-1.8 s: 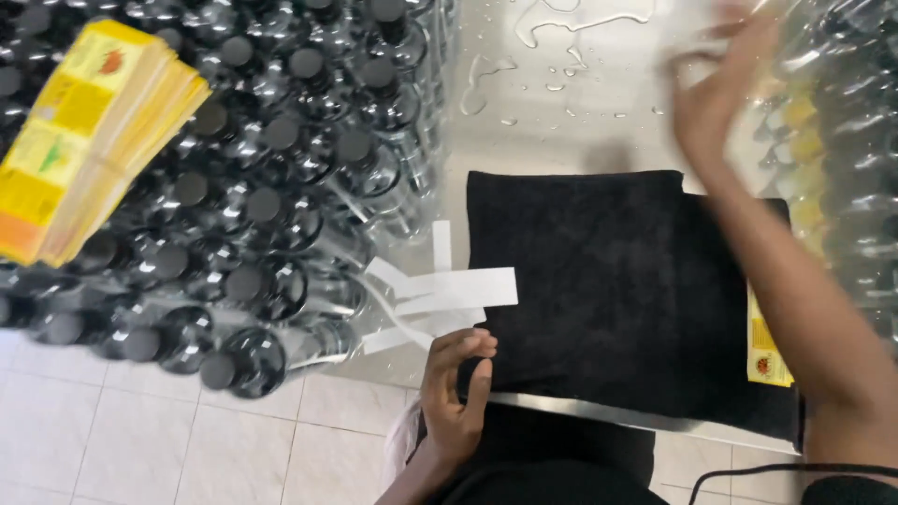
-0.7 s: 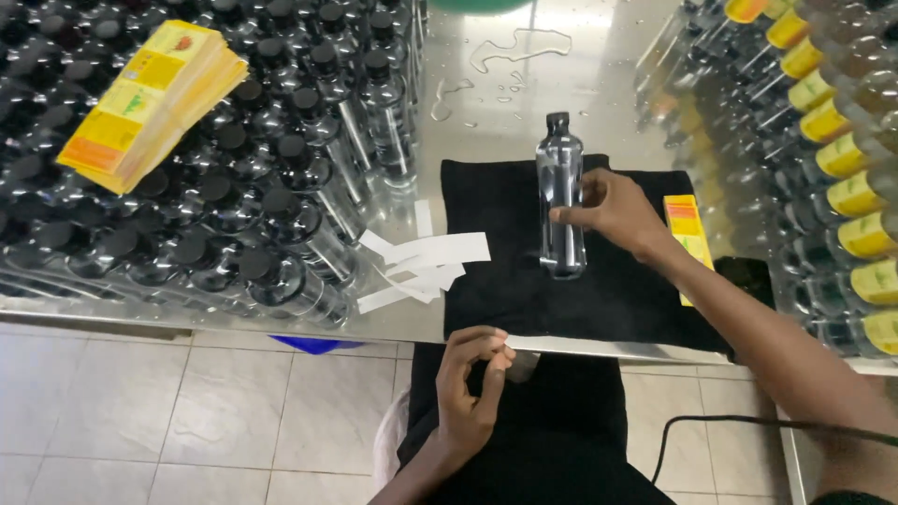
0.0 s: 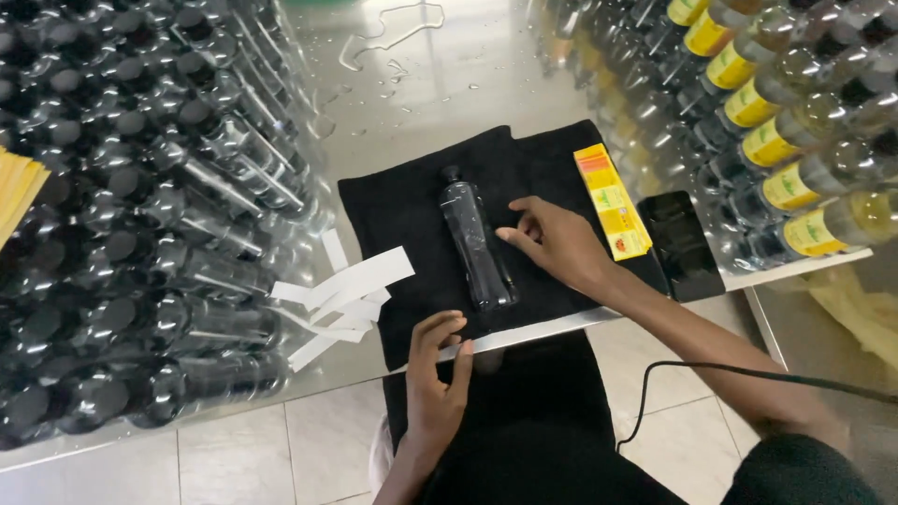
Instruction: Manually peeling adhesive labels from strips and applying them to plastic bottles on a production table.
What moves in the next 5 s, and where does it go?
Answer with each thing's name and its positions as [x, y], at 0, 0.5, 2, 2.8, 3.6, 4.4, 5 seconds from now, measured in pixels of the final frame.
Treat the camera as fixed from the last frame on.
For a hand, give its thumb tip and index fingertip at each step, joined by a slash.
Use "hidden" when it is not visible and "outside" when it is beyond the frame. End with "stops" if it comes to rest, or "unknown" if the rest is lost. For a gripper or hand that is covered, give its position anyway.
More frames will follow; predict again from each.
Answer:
yellow adhesive label: [612, 201] [612, 193] [503, 284] [530, 304] [473, 286] [489, 295] [469, 272]
white label backing paper: hidden hidden [512, 293] [538, 312] [510, 299] [502, 321] [492, 285]
left hand: [467, 345]/[463, 320] [509, 326]/[516, 306] [496, 291]/[498, 283] [513, 303]/[512, 297] [437, 278]/[441, 257] [480, 285]/[462, 250] [500, 358]/[489, 307]
right hand: [504, 238]/[514, 208] [629, 276]/[617, 238] [498, 301]/[498, 277] [542, 277]/[529, 284] [559, 307]/[562, 314] [515, 289]/[508, 279] [508, 322]/[508, 315]

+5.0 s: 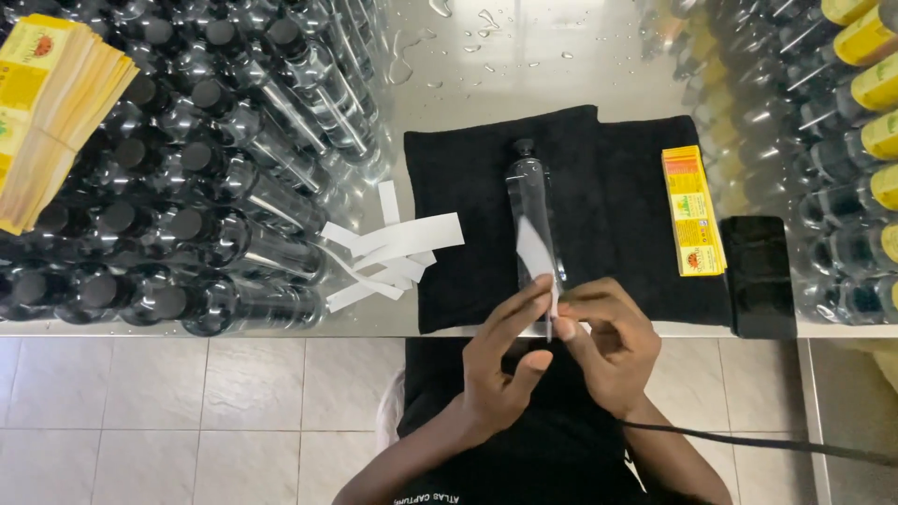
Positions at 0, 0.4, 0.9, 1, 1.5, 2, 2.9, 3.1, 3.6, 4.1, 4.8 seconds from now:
yellow adhesive label: [537, 261] [552, 306] [649, 222] [677, 221] [495, 274] [524, 248] [554, 226] [553, 221] [551, 221] [549, 209] [548, 204]
white label backing paper: [542, 274] [549, 312] [390, 200] [388, 197] [396, 203] stops
left hand: [548, 357]/[547, 300] [511, 331]/[531, 304] [329, 203]/[326, 184] [348, 200]/[322, 179] [465, 258]/[484, 243] [494, 248]/[489, 232] [518, 219]/[506, 211] [519, 210]/[507, 196] [518, 208]/[506, 194] [515, 202]/[504, 190] [515, 197]/[506, 185]
right hand: [560, 319]/[561, 312] [534, 340]/[533, 328] [701, 251]/[698, 228] [702, 248]/[698, 228] [560, 330]/[535, 325] [604, 308]/[586, 262] [573, 224]/[581, 225] [571, 221]/[578, 220] [573, 223]/[579, 223] [570, 208]/[573, 209] [566, 201]/[570, 202]

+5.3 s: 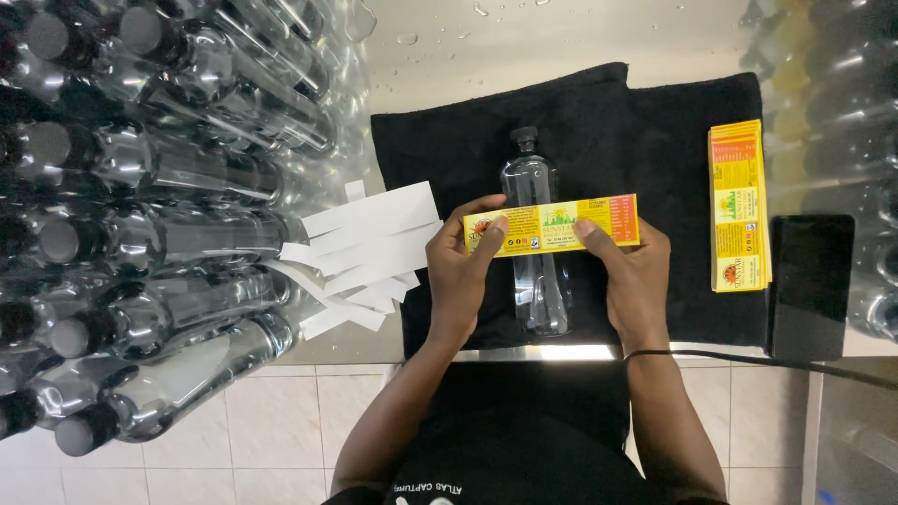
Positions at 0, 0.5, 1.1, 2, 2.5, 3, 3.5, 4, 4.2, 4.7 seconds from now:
clear plastic bottle with black cap: [533, 234] [533, 234] [533, 234] [532, 236] [554, 262] [597, 290] [522, 328] [517, 350] [520, 352] [517, 331]
yellow adhesive label: [551, 226] [550, 227] [549, 226] [548, 224] [552, 285] [600, 340] [525, 360] [517, 385] [520, 392] [526, 385]
left hand: [507, 227]/[498, 201] [504, 225]/[497, 201] [505, 227]/[497, 202] [515, 226]/[500, 203] [529, 289]/[514, 267] [500, 387]/[467, 328] [469, 344]/[492, 293] [466, 331]/[503, 282] [462, 329]/[507, 280] [446, 309]/[515, 260]
right hand: [575, 222]/[581, 215] [574, 224]/[578, 221] [574, 222]/[579, 218] [561, 227]/[574, 216] [534, 325]/[561, 255] [558, 393]/[554, 322] [529, 373]/[586, 347] [525, 384]/[568, 364] [521, 395]/[564, 375] [512, 419]/[564, 366]

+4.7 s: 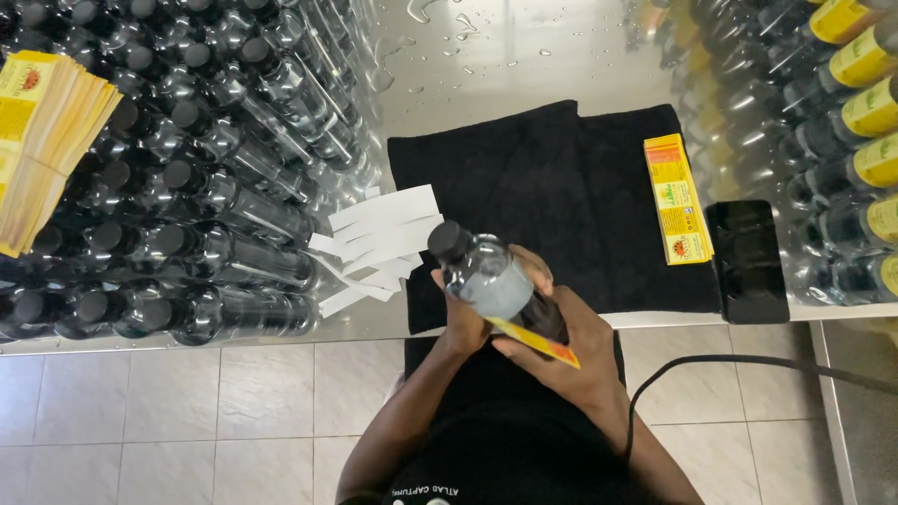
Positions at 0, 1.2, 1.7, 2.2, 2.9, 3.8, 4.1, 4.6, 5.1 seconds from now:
clear plastic bottle with black cap: [502, 289] [503, 263] [496, 260] [500, 254] [494, 252] [494, 250] [507, 241] [637, 134] outside
yellow adhesive label: [511, 328] [511, 285] [505, 281] [505, 269] [501, 263] [505, 259] [513, 260] [631, 151] outside
left hand: [443, 271]/[500, 239] [514, 266]/[518, 226] [508, 273]/[518, 224] [548, 285]/[523, 226] [552, 263]/[515, 226] [561, 261]/[518, 231] [556, 251]/[518, 214] [605, 306]/[555, 194] [496, 331]/[487, 290]
right hand: [498, 342]/[539, 299] [501, 332]/[540, 275] [510, 324]/[549, 264] [521, 310]/[562, 259] [523, 298]/[557, 259] [526, 300]/[557, 260] [523, 310]/[550, 253] [598, 188]/[645, 144] outside

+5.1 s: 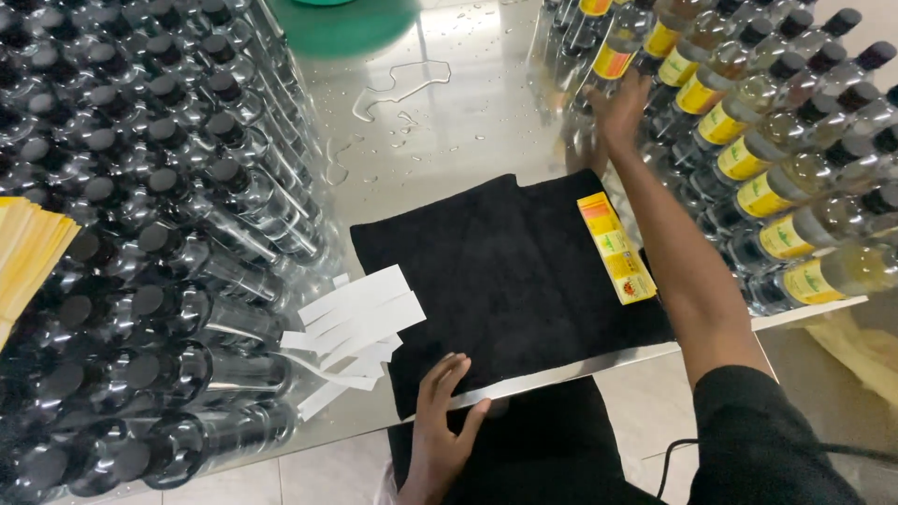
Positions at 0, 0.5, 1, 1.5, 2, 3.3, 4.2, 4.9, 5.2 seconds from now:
clear plastic bottle with black cap: [613, 56] [616, 23] [606, 30] [606, 30] [606, 30] hidden hidden hidden hidden
clear plastic bottle with black cap: [269, 217] [269, 217] [269, 217] [269, 217] [269, 217] [501, 276] stops
yellow adhesive label: [612, 62] [615, 22] [607, 30] [607, 30] [607, 30] hidden hidden hidden hidden
yellow adhesive label: [616, 248] [616, 248] [616, 248] [616, 248] [616, 248] hidden [623, 238] [550, 306] [562, 317]
left hand: [484, 399]/[468, 359] [477, 380]/[475, 357] [457, 350]/[448, 307] [567, 385]/[540, 377] [505, 370]/[515, 385] outside [563, 400]/[575, 394] [486, 299]/[482, 287] [532, 323]/[527, 305]
right hand: [589, 88]/[624, 64] [592, 50]/[638, 24] [527, 162]/[554, 93] [497, 386]/[495, 315] [493, 404]/[459, 314] [490, 279]/[504, 263] [640, 311]/[623, 281] [593, 317]/[607, 295] [543, 325]/[547, 302]

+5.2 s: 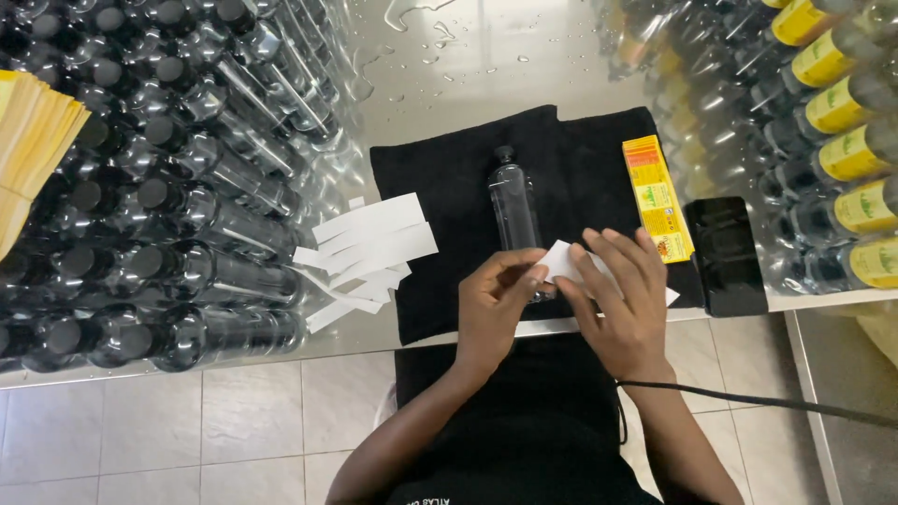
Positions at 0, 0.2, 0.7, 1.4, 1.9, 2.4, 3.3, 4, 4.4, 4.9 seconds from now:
yellow adhesive label: [575, 267] [569, 293] [564, 308] [542, 303] [513, 308] [515, 286] [596, 233] [496, 273] [500, 279] [507, 260]
white label backing paper: [575, 267] [571, 293] [565, 312] [565, 305] [526, 328] [532, 289] [361, 220] stops
left hand: [547, 272]/[545, 253] [545, 279]/[547, 263] [539, 280]/[550, 263] [517, 277]/[526, 262] [534, 292]/[518, 250] [528, 339]/[516, 290] [304, 227]/[301, 216] [475, 266]/[467, 235] [479, 259]/[471, 237] [473, 261]/[470, 248]
right hand: [559, 276]/[568, 252] [544, 291]/[553, 268] [597, 282]/[594, 285] [600, 309]/[597, 314] [557, 301]/[554, 282] [555, 302]/[553, 300] [676, 251]/[684, 234] [553, 322]/[523, 332] [570, 331]/[543, 322] [627, 307]/[581, 244]

